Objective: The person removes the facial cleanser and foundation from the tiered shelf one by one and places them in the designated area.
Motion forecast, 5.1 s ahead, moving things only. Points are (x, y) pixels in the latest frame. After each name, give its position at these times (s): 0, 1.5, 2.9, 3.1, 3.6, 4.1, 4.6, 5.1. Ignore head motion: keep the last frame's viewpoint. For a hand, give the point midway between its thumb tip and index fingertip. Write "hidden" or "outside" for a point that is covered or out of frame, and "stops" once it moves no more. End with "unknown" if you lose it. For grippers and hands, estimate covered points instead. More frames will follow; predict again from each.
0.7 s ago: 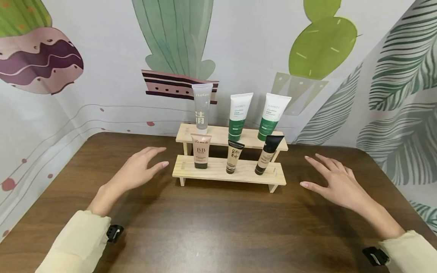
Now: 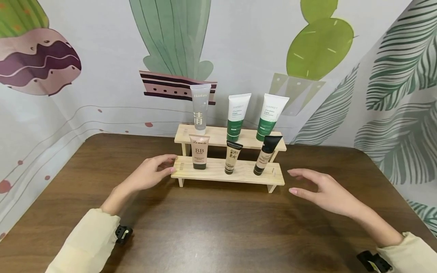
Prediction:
pink BB cream tube: (199, 152) (199, 152) (199, 152) (199, 152) (199, 152) (198, 154) (199, 156) (205, 162)
right hand: (291, 181) (234, 186) (205, 165) (205, 162) (201, 160) (201, 161) (202, 163) (207, 170)

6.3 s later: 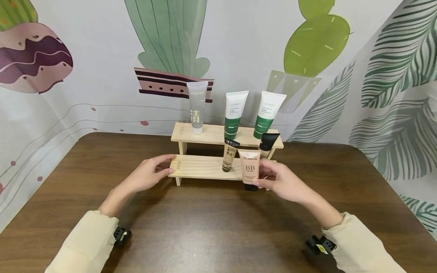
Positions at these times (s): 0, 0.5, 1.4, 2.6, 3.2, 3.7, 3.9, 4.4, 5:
pink BB cream tube: (250, 170) (280, 172) (301, 163) (298, 159) (293, 159) stops
right hand: (253, 177) (283, 180) (306, 169) (306, 163) stops

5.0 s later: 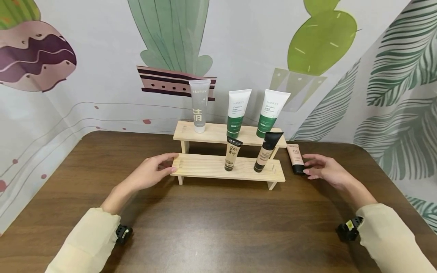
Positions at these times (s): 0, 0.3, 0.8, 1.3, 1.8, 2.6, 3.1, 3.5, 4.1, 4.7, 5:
small gold foundation tube with black characters: (231, 155) (231, 155) (231, 155) (231, 155) (231, 155) (231, 155) (232, 154) (232, 154) (233, 158) (244, 167) (252, 171)
right hand: (306, 164) (309, 164) (299, 165) (279, 175) (255, 179) (236, 168) (232, 163) (232, 162) (234, 166) (245, 177) (255, 181)

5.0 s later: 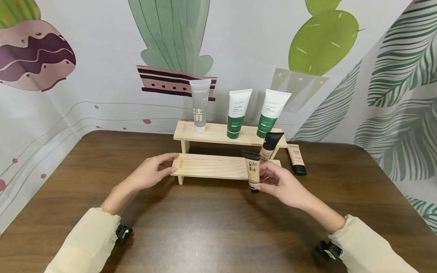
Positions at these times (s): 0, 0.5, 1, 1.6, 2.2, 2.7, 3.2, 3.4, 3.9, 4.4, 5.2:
small gold foundation tube with black characters: (253, 171) (273, 180) (294, 174) (311, 165) stops
right hand: (256, 181) (278, 190) (298, 183) (314, 174) (319, 172) (323, 170) (323, 168) (322, 168) (320, 168) (319, 171) (323, 170)

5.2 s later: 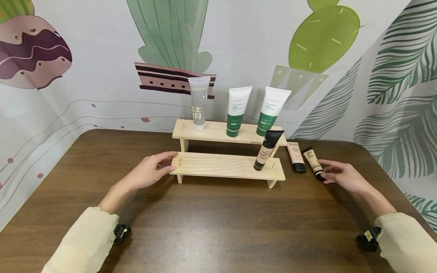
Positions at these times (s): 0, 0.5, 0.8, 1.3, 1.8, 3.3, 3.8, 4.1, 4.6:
small gold foundation tube with black characters: (314, 163) (309, 159) (308, 158) (309, 158) (308, 159) (308, 154) stops
right hand: (323, 168) (317, 162) (315, 162) (315, 162) (314, 161) (314, 161) (292, 164) (281, 166) (270, 166)

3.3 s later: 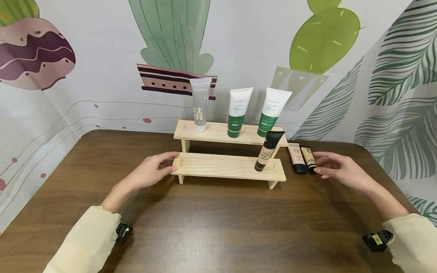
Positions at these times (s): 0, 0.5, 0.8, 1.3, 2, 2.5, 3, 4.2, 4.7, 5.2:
black and peach foundation tube: (267, 151) (267, 151) (267, 151) (267, 151) (267, 151) (267, 151) (268, 150) (285, 155) (299, 156) (317, 156)
right hand: (315, 162) (292, 164) (282, 166) (271, 166) (265, 164) (264, 162) (265, 162) (286, 168) (302, 169) (319, 169)

